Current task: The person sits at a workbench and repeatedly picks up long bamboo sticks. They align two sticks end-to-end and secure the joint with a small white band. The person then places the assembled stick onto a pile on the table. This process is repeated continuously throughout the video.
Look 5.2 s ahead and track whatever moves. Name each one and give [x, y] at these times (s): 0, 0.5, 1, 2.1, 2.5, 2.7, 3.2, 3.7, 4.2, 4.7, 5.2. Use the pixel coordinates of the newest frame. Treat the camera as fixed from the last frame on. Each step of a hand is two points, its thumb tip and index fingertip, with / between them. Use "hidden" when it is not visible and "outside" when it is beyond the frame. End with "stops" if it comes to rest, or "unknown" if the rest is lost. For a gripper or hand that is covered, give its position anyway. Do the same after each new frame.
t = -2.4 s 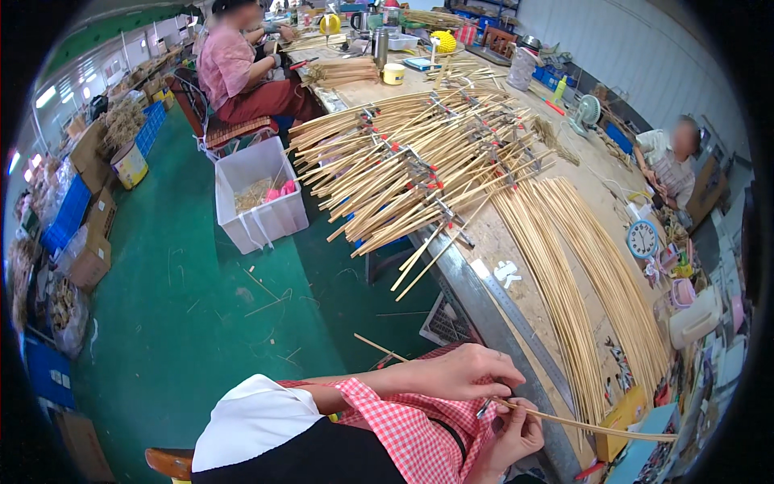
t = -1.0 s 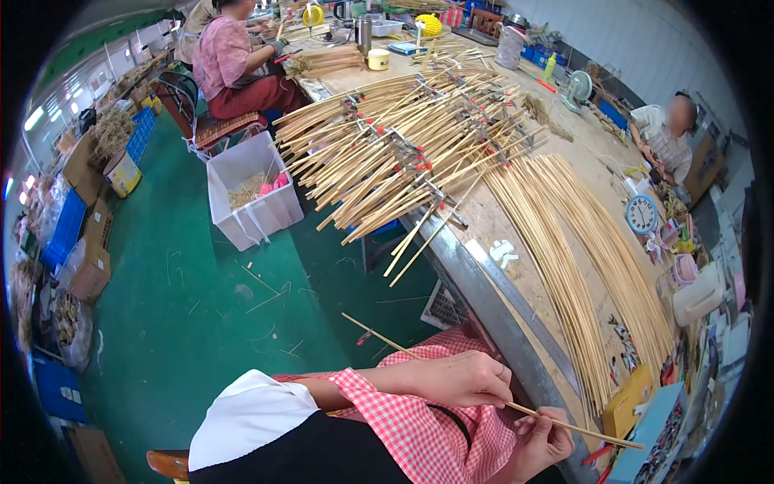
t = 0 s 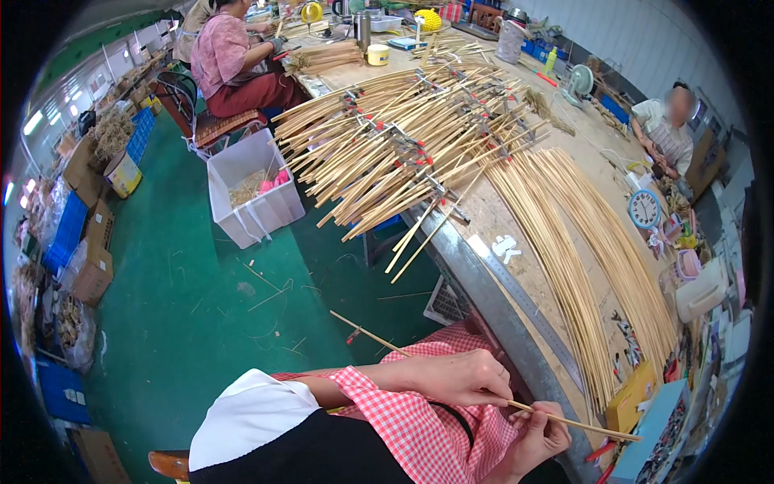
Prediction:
paired bamboo stick: [490, 396] [492, 377] [510, 405] [500, 361] [500, 360] [502, 358] [503, 367] [509, 396] [510, 399] [508, 222] [439, 110]
silver metal clip: hidden [446, 370] hidden hidden hidden hidden hidden [467, 396] [428, 349] hidden hidden
silver metal clip: hidden hidden hidden [570, 370] [531, 378] [519, 375] [517, 376] [548, 415] [551, 437] [604, 219] hidden
left hand: [500, 406]/[509, 402] [497, 353]/[511, 347] [496, 399]/[500, 401] [493, 361]/[492, 366] [498, 361]/[499, 360] [498, 360]/[500, 359] [504, 368]/[506, 366] [499, 368]/[509, 362] [425, 315]/[431, 311] [372, 233]/[375, 227] [351, 143]/[363, 123]
right hand: [541, 407]/[534, 407] [546, 403]/[544, 400] [509, 406]/[513, 397] [574, 372]/[570, 366] [535, 387]/[539, 373] [522, 385]/[522, 374] [521, 384]/[519, 375] [584, 410]/[576, 406] [622, 468]/[622, 460] stops

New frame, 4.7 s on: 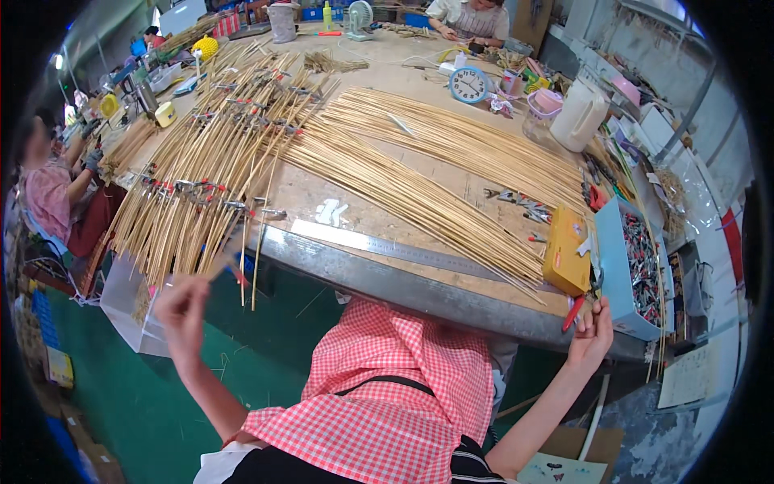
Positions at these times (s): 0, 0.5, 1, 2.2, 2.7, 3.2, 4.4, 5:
paired bamboo stick: [308, 194] [197, 147] hidden hidden hidden hidden hidden hidden
long thin bamboo strip: hidden hidden hidden hidden hidden [493, 182] [330, 200] [309, 173]
long thin bamboo strip: hidden hidden hidden hidden hidden [495, 182] [340, 191] [320, 162]
left hand: [205, 287]/[205, 281] [151, 227]/[148, 205] [288, 259]/[283, 241] [372, 265]/[373, 250] [373, 263]/[373, 251] [374, 265]/[372, 253] [343, 302]/[337, 299] [344, 303]/[333, 299]
right hand: [610, 309]/[603, 298] [605, 309]/[599, 300] [575, 294]/[568, 288] [540, 196]/[538, 194] [556, 174]/[554, 175] [575, 297]/[576, 300] [451, 311]/[446, 313] [452, 310]/[447, 313]

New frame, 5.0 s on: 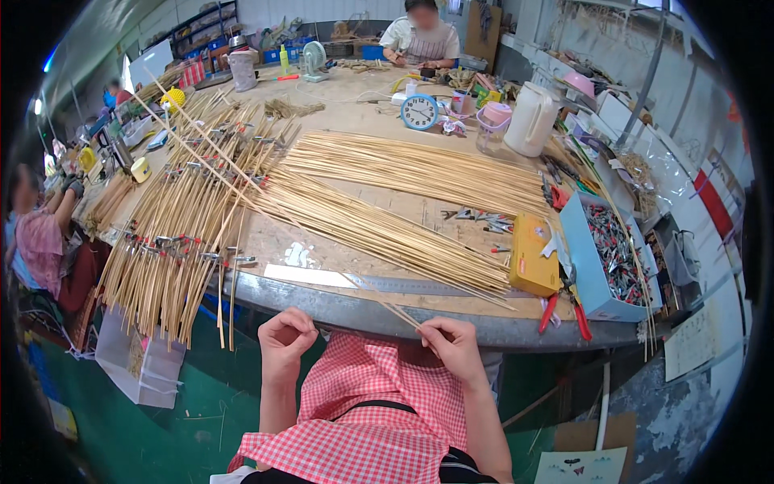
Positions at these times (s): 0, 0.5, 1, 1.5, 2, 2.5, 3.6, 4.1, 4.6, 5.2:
long thin bamboo strip: [272, 219] [268, 224] [267, 228] [271, 233] [222, 279] [239, 301] [274, 319] [273, 315] [277, 316] [252, 303]
long thin bamboo strip: [281, 208] [276, 212] [275, 214] [278, 226] [224, 265] [260, 285] hidden hidden hidden hidden
long thin bamboo strip: hidden hidden hidden hidden hidden hidden hidden [384, 232] [395, 209] [250, 300]
left hand: [318, 335]/[306, 333] [316, 335]/[300, 332] [316, 332]/[305, 330] [318, 331]/[308, 323] [304, 323]/[303, 306] [287, 318]/[289, 306] [289, 325]/[290, 317] [294, 324]/[296, 314] [301, 326]/[303, 316] [301, 322]/[304, 312]
right hand: [423, 330]/[419, 333] [422, 328]/[417, 333] [423, 330]/[418, 333] [425, 330]/[421, 335] [389, 352]/[388, 353] [400, 348]/[395, 335] [458, 284]/[461, 280] [493, 281]/[492, 277] [552, 304]/[554, 296] [412, 363]/[407, 353]

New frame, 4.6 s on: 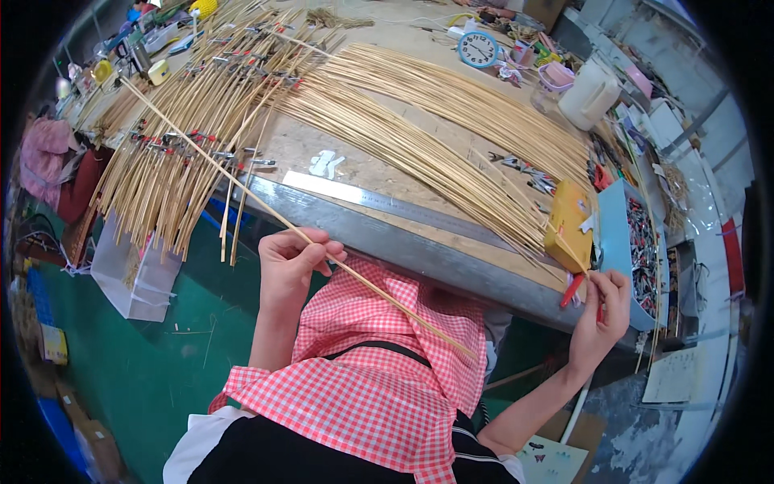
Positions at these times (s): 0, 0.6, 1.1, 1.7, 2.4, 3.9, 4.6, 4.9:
long thin bamboo strip: [296, 230] [269, 211] [309, 158] [595, 167] [505, 143] [561, 214] [565, 229] [563, 229]
long thin bamboo strip: [453, 136] [267, 208] [309, 158] [595, 169] [504, 144] [561, 218] [565, 231] [562, 230]
left hand: [323, 246]/[327, 235] [324, 242]/[328, 230] [392, 250]/[395, 217] [484, 241]/[494, 227] [405, 221]/[416, 214] [416, 282]/[428, 275] [418, 287]/[426, 278] [411, 292]/[419, 287]
right hand: [592, 286]/[596, 277] [439, 310]/[437, 298] [430, 301]/[432, 289] [512, 224]/[514, 213] [478, 196]/[471, 195] [451, 286]/[451, 274] [449, 288]/[452, 275] [489, 282]/[497, 254]

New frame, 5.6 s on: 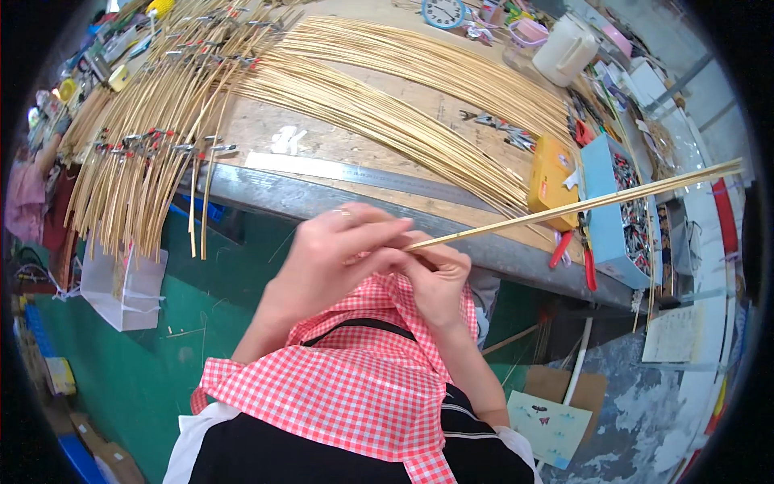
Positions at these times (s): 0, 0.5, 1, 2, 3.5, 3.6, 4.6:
long thin bamboo strip: [532, 218] [470, 234] [467, 251] [418, 203] [410, 223] [411, 224] [417, 244]
long thin bamboo strip: [532, 219] [470, 235] [467, 252] [418, 204] [411, 224] [411, 226] [418, 245]
silver metal clip: hidden hidden hidden [434, 211] [390, 253] [390, 254] [358, 291]
left hand: [394, 258]/[404, 222] [381, 262]/[380, 250] [394, 275]/[401, 269] [352, 246]/[360, 246] [368, 252]/[371, 247] [368, 253]/[371, 248] [386, 250]/[393, 224]
right hand: [394, 253]/[390, 245] [459, 240]/[467, 218] [419, 264]/[423, 253] [446, 206]/[444, 196] [394, 265]/[407, 268] [393, 266]/[407, 269] [395, 252]/[391, 247]

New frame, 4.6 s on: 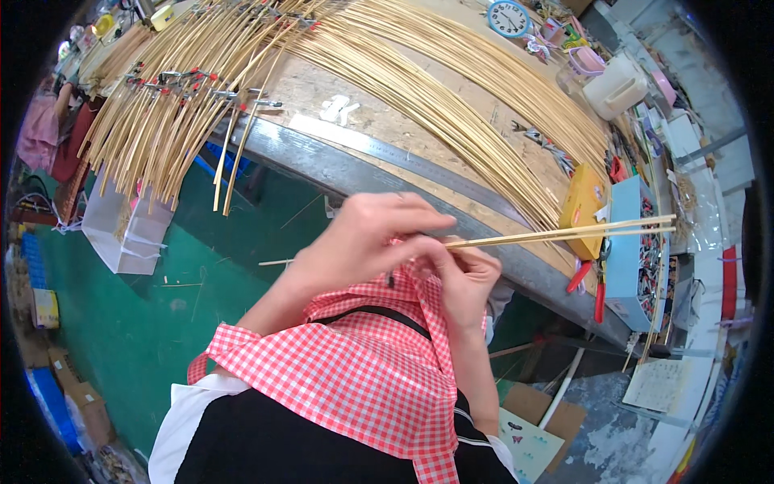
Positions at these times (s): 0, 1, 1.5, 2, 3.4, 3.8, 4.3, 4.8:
long thin bamboo strip: [460, 243] [445, 267] [401, 225] [392, 227] [399, 239] [412, 262] [407, 251] [395, 180]
long thin bamboo strip: [460, 244] [445, 267] [400, 226] [392, 228] [399, 240] [412, 263] [407, 251] [395, 180]
red-tipped metal clip: hidden hidden hidden hidden [254, 282] [260, 279] [278, 255] [272, 216]
silver metal clip: hidden hidden hidden [546, 174] [420, 247] [434, 278] [598, 287] hidden
left hand: [430, 243]/[442, 219] [421, 272]/[427, 274] [375, 240]/[380, 245] [374, 238]/[379, 241] [399, 245]/[401, 241] [407, 261]/[414, 258] [290, 228]/[298, 219] [209, 213]/[216, 198]
right hand: [433, 247]/[431, 241] [458, 269]/[460, 260] [568, 172]/[567, 172] [552, 177]/[552, 173] [421, 258]/[418, 240] [467, 252]/[461, 247] [618, 276]/[610, 270] [627, 288]/[619, 271]

